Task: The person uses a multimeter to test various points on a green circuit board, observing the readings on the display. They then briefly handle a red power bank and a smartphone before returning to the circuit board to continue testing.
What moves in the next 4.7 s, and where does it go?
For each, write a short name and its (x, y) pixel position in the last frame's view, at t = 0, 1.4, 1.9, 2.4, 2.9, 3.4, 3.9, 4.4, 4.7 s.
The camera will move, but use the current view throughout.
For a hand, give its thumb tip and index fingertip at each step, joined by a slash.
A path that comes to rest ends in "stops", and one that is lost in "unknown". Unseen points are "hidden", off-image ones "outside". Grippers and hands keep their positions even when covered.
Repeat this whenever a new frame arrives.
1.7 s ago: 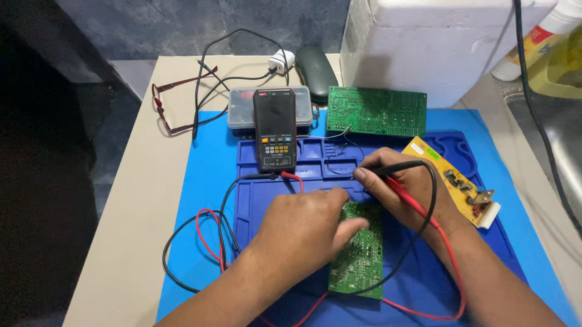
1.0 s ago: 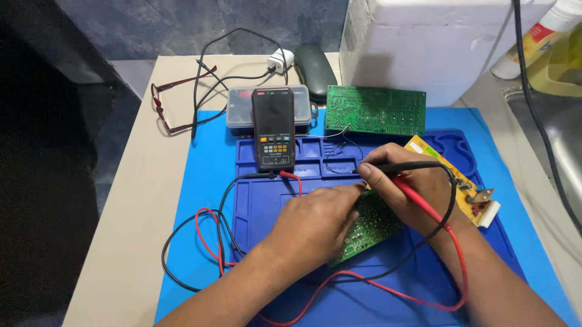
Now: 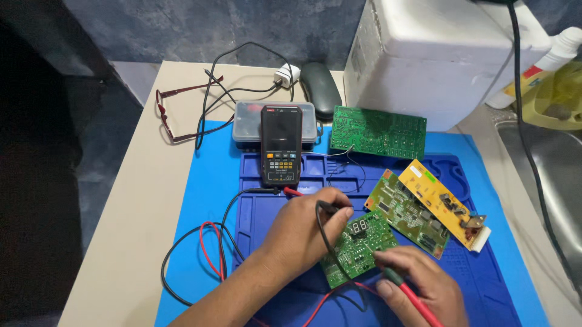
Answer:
red multimeter probe: (409, 293) (404, 286) (405, 286) (403, 286) (404, 282) stops
black multimeter probe: (331, 209) (336, 219) (337, 219) (337, 219) (337, 218) (338, 228) (343, 233) (343, 232) (252, 162)
left hand: (348, 213)/(349, 213) (352, 222)/(351, 213) (353, 222)/(351, 213) (353, 223)/(351, 214) (354, 222)/(351, 214) (362, 244)/(359, 233) (363, 246)/(358, 239) (364, 245)/(359, 238) (275, 159)/(289, 148)
right hand: (382, 284)/(375, 259) (378, 276)/(377, 262) (381, 275)/(378, 261) (378, 277)/(376, 263) (379, 272)/(379, 257) stops

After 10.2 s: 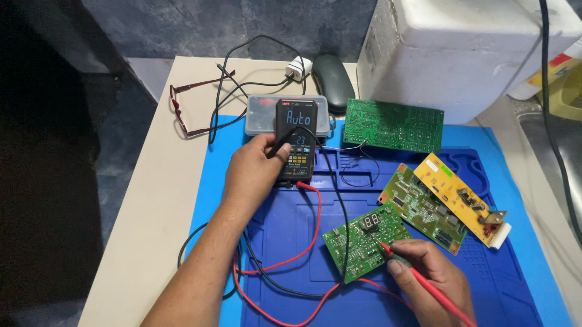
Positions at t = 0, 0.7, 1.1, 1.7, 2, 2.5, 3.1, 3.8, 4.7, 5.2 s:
black multimeter probe: (276, 146) (275, 145) (262, 183) (337, 243) stops
left hand: (286, 147)/(284, 144) (285, 143)/(281, 143) (300, 149)/(319, 155) (359, 250)/(361, 233) (358, 247)/(363, 233) (355, 248)/(360, 235) (356, 248)/(359, 234) (356, 246)/(359, 234) (353, 247)/(357, 234) (351, 249)/(356, 235)

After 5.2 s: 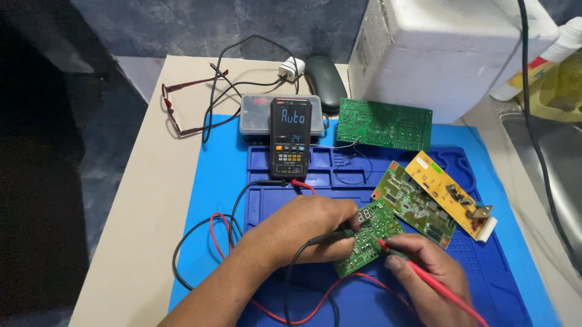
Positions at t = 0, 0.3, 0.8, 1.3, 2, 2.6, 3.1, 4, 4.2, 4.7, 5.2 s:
red multimeter probe: (418, 270) (424, 243) (424, 242) (423, 243) (424, 242) (417, 260) stops
black multimeter probe: (332, 237) (333, 239) (335, 241) (335, 241) (335, 238) (262, 153) (266, 153) stops
left hand: (347, 244)/(351, 231) (346, 248)/(352, 234) (347, 248)/(353, 234) (346, 248)/(351, 236) (349, 248)/(356, 234) (284, 145)/(259, 131) (286, 145)/(264, 135) (284, 147)/(264, 136) stops
right hand: (390, 261)/(385, 244) (392, 226)/(389, 240) (392, 225)/(392, 243) (392, 225)/(392, 243) (395, 225)/(395, 242) (390, 244)/(385, 236) stops

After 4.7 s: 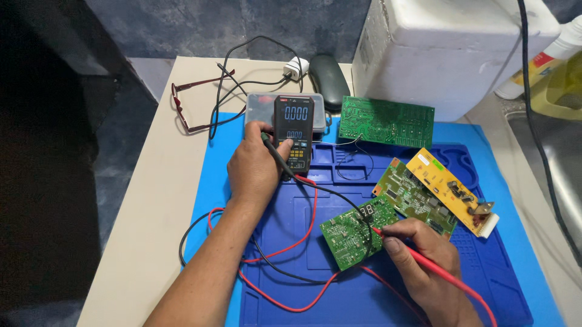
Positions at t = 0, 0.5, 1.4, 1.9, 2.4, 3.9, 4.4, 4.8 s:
red multimeter probe: (416, 255) (415, 254) (415, 255) (416, 255) (428, 253) (419, 257) stops
black multimeter probe: (272, 149) (273, 150) (274, 150) (273, 150) (260, 148) (342, 237) stops
left hand: (289, 144)/(270, 133) (290, 143)/(272, 135) (290, 144)/(271, 134) (290, 144)/(271, 134) (270, 127)/(259, 121) (361, 236)/(364, 225) stops
right hand: (389, 241)/(384, 233) (389, 241)/(385, 233) (388, 241)/(384, 233) (388, 241)/(384, 233) (405, 235)/(400, 227) (387, 240)/(388, 235) stops

